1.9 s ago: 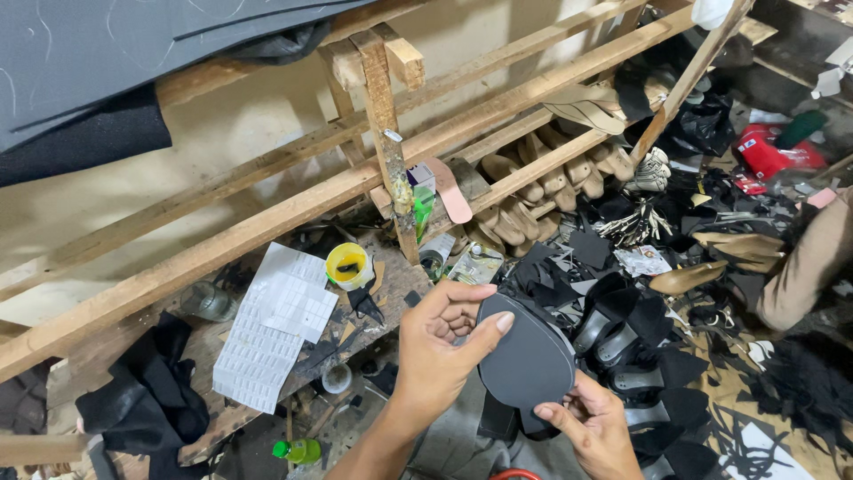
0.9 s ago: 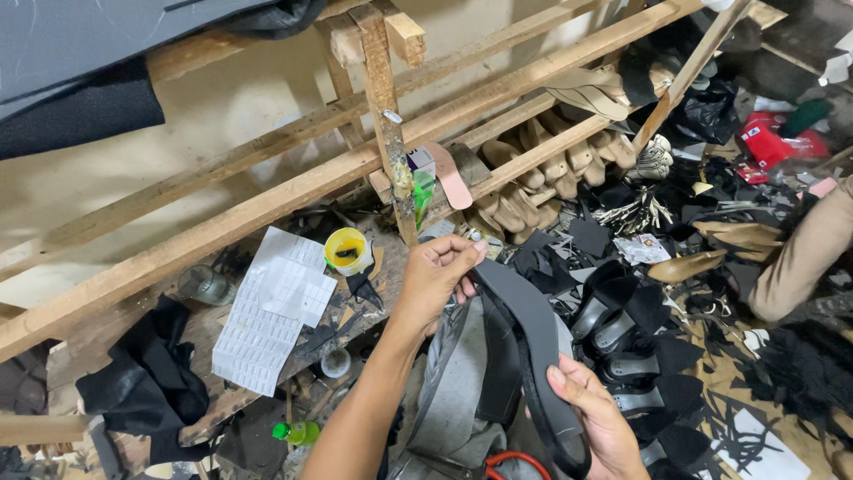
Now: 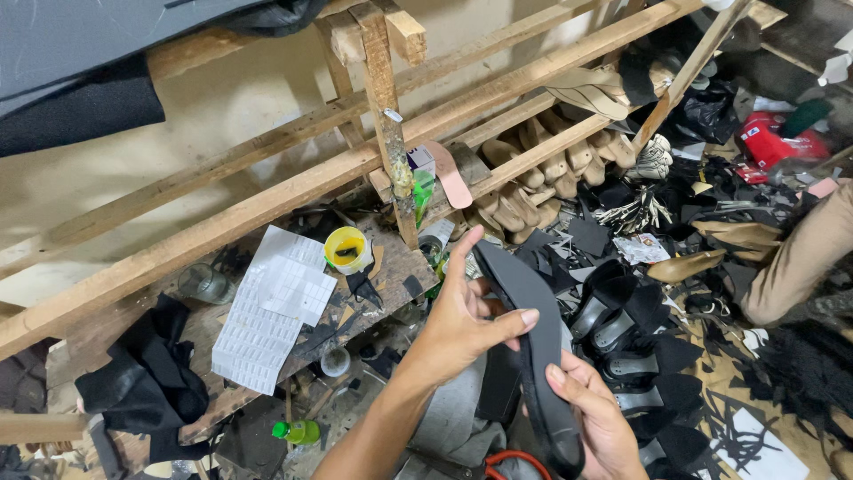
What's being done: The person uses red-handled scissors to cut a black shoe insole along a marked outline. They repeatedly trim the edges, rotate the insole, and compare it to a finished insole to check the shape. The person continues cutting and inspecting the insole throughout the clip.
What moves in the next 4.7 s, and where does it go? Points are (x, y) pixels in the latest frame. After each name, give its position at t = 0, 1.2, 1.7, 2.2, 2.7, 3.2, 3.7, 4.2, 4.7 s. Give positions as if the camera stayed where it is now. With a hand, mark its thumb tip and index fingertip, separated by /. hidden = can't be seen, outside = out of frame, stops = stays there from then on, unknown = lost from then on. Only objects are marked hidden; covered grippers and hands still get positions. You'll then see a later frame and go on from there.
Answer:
black pointed insole marked with an X: (536, 327) (524, 312) (510, 306) (515, 320) (482, 262) (516, 264) (513, 269) (501, 284) (509, 304)
black molded shoe sole with heel: (526, 353) (532, 330) (495, 361) (505, 388) stops
red-handled scissors: (482, 471) (482, 471) (482, 471) (482, 471) (498, 456) (570, 384) (555, 384) (552, 395) (561, 389)
left hand: (530, 315)/(476, 228) (506, 305)/(516, 298) (483, 312)/(474, 294) (514, 338)/(525, 332) (497, 309)/(495, 283) (522, 311)/(524, 285) (521, 317)/(521, 288) (518, 320)/(514, 299) (519, 327)/(519, 312)
right hand: (551, 367)/(522, 345) (528, 363)/(533, 331) (525, 351)/(539, 313) (556, 361)/(523, 345) (518, 441)/(520, 445) (530, 409)/(536, 398) (520, 401)/(512, 369) (519, 396)/(519, 389) (521, 390)/(511, 366)

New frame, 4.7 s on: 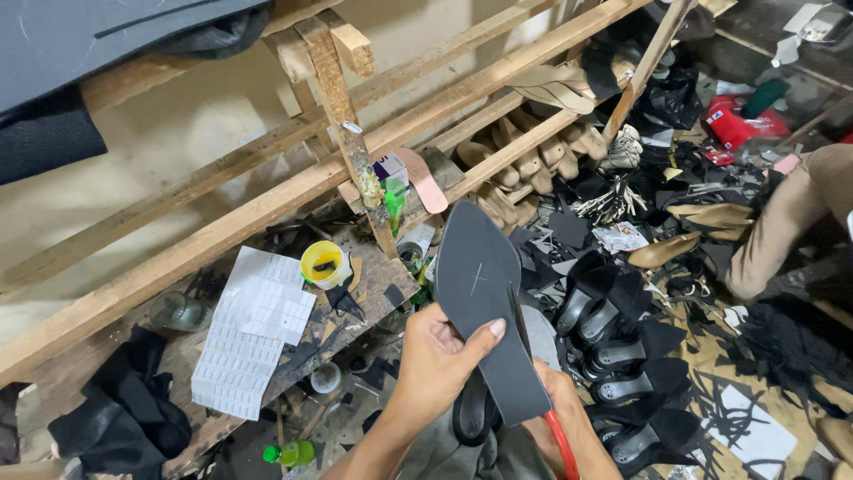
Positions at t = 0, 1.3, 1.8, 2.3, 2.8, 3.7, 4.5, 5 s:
black pointed insole marked with an X: (486, 307) (496, 336) (491, 329) (489, 337) (496, 355) (485, 349) (477, 322) (531, 308)
black molded shoe sole with heel: (473, 400) (473, 400) (473, 400) (473, 400) (473, 400) (473, 400) (473, 400) (473, 366)
red-handled scissors: (538, 389) (522, 398) (537, 385) (532, 373) (529, 362) (526, 377) (499, 479) (499, 479)
left hand: (499, 328)/(497, 313) (506, 343)/(506, 327) (495, 329)/(489, 309) (501, 334)/(498, 322) (495, 329)/(494, 320) (489, 323)/(484, 310) (466, 283)/(474, 273) (475, 328)/(441, 297)
right hand: (508, 390)/(498, 367) (512, 379)/(505, 388) (506, 379)/(498, 367) (515, 377)/(510, 373) (507, 375)/(498, 363) (510, 385)/(501, 353) (521, 389)/(509, 388) (543, 329)/(527, 308)

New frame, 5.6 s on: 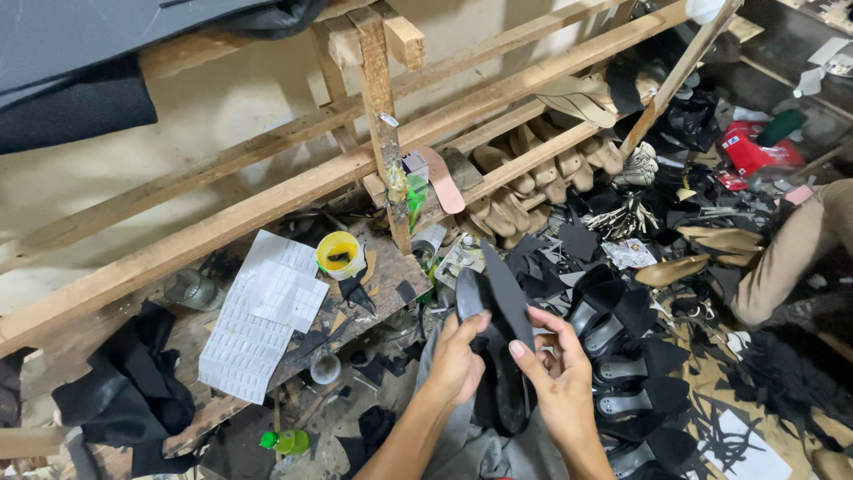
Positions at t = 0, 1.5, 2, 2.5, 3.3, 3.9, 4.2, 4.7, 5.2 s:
black pointed insole marked with an X: (509, 304) (519, 315) (520, 321) (520, 323) (513, 290) (510, 286) (512, 286) (508, 276) (509, 275)
black molded shoe sole with heel: (488, 349) (516, 327) (520, 332) (521, 333) (514, 305) (516, 307) (516, 309) (515, 297) (515, 295)
left hand: (482, 315)/(489, 302) (452, 266)/(512, 229) (520, 300)/(529, 238) (523, 303)/(531, 241) (512, 257)/(517, 214) (506, 240)/(511, 201) (508, 242)/(516, 203) (504, 227)/(512, 192) (506, 229)/(513, 191)
right hand: (514, 348)/(528, 313) (502, 355)/(562, 308) (501, 361)/(563, 313) (500, 362)/(564, 317) (494, 339)/(551, 292) (506, 336)/(514, 314) (508, 336)/(518, 324) (518, 328)/(510, 310) (513, 328)/(508, 309)

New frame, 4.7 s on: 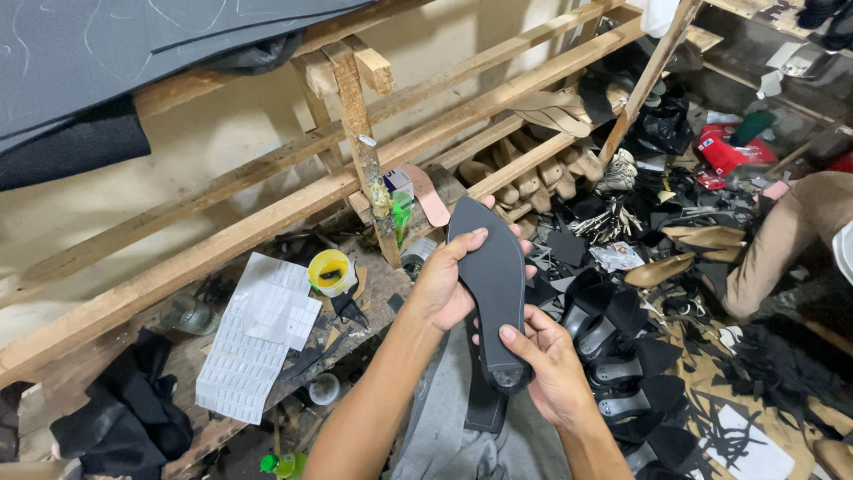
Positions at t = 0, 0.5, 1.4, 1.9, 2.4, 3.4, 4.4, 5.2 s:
black pointed insole marked with an X: (490, 280) (492, 279) (491, 280) (490, 281) (491, 293) (473, 264) (470, 261) (474, 273)
black molded shoe sole with heel: (493, 296) (493, 295) (492, 296) (491, 297) (493, 312) (477, 280) (475, 278) (480, 284)
left hand: (483, 233)/(489, 200) (484, 235)/(490, 199) (485, 239)/(493, 201) (484, 240)/(490, 204) (486, 247)/(494, 243) (494, 256)/(512, 237) (493, 268)/(518, 239) (472, 255)/(489, 246)
right hand: (504, 330)/(496, 313) (500, 330)/(494, 313) (497, 335)/(491, 315) (499, 335)/(491, 314) (505, 337)/(488, 326) (504, 338)/(490, 322) (501, 344)/(491, 325) (502, 352)/(499, 328)

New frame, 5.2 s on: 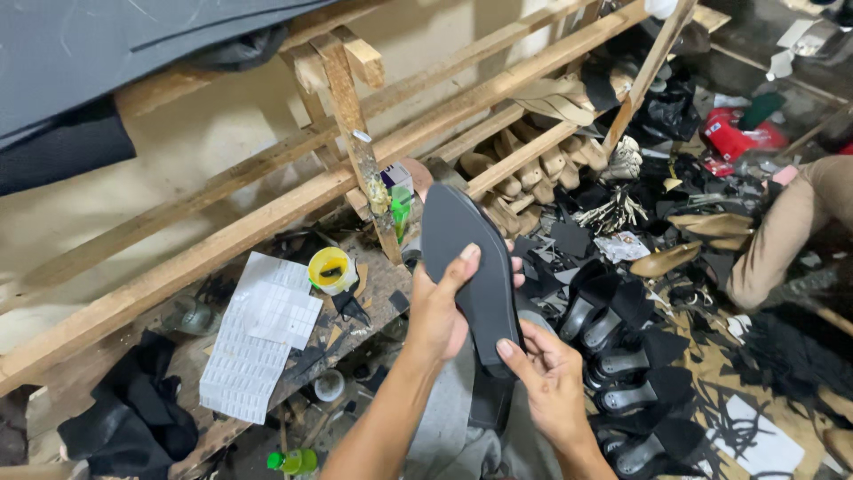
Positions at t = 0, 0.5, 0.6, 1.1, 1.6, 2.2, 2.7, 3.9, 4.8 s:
black pointed insole marked with an X: (475, 269) (506, 306) (508, 314) (505, 319) (506, 324) (501, 318) (490, 306) (509, 319) (473, 288)
black molded shoe sole with heel: (481, 280) (506, 315) (509, 322) (505, 326) (506, 330) (502, 326) (494, 324) (512, 336) (479, 301)
left hand: (472, 252)/(490, 241) (506, 291)/(514, 252) (513, 299)/(526, 256) (506, 291)/(519, 266) (508, 299)/(517, 266) (484, 275)/(480, 228) (462, 254)/(454, 228) (493, 275)/(480, 246) (487, 318)/(488, 323)
right hand: (505, 349)/(502, 324) (507, 355)/(505, 319) (503, 355)/(502, 316) (505, 359)/(505, 325) (503, 363)/(504, 324) (517, 374)/(507, 350) (521, 373)/(506, 358) (520, 362)/(514, 346) (503, 346)/(492, 335)

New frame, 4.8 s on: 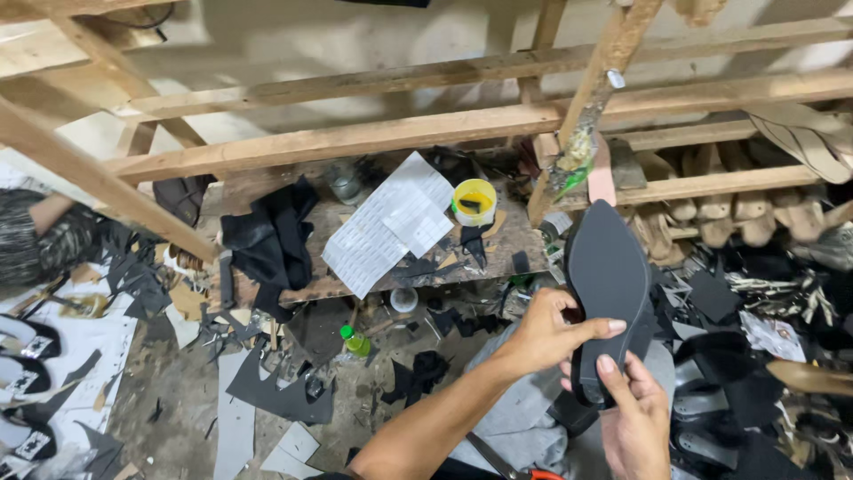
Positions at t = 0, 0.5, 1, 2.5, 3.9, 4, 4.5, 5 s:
black pointed insole marked with an X: (606, 291) (615, 300) (559, 268) (582, 282) (564, 376) (564, 359) (586, 375) (593, 378)
black molded shoe sole with heel: (605, 307) (612, 318) (565, 285) (596, 318) (637, 370) stops
red-handled scissors: (522, 473) (522, 473) (522, 473) (522, 473) (516, 479) outside (611, 455) (626, 442)
left hand: (611, 328)/(605, 333) (615, 365)/(606, 361) (572, 313)/(576, 304) (584, 331)/(591, 322) (587, 351)/(596, 346) (586, 337)/(594, 329) (618, 348)/(626, 342) (628, 353)/(635, 344)
right hand: (605, 363)/(596, 346) (611, 377)/(599, 361) (618, 378)/(592, 367) (635, 371)/(613, 358) outside/(538, 477) outside/(518, 474) (554, 468)/(582, 429) (575, 430)/(589, 380)

